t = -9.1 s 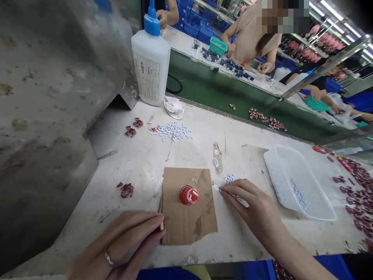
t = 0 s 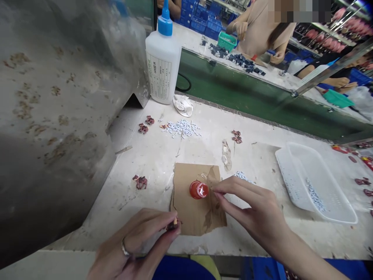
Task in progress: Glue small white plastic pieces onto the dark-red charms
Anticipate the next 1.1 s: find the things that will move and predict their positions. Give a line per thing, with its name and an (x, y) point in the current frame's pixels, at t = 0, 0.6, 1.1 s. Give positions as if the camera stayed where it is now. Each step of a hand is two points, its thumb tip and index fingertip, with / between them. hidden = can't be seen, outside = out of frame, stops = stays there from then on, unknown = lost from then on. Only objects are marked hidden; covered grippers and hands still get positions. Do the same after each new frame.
dark-red charm: (173, 224) (168, 209) (187, 220)
small white plastic piece: (212, 190) (206, 189) (204, 215)
left hand: (170, 229)/(171, 213) (167, 214)/(169, 205) (199, 231)/(191, 212)
right hand: (219, 194)/(213, 196) (216, 193)/(207, 194) (212, 215)/(206, 220)

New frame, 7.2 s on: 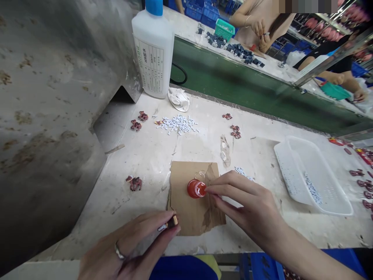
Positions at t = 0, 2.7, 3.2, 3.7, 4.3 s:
dark-red charm: (170, 223) (240, 123) stops
small white plastic piece: hidden hidden hidden (221, 190) (205, 190)
right hand: (216, 192)/(207, 193) (244, 186)/(237, 184) (240, 189)/(237, 187) (228, 190)/(224, 193) (215, 192)/(208, 195)

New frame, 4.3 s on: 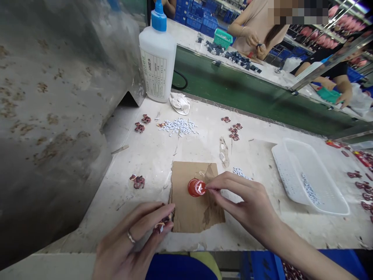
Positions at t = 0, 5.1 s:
dark-red charm: (163, 224) (246, 136)
right hand: (214, 190)/(208, 192) (216, 206)/(211, 209)

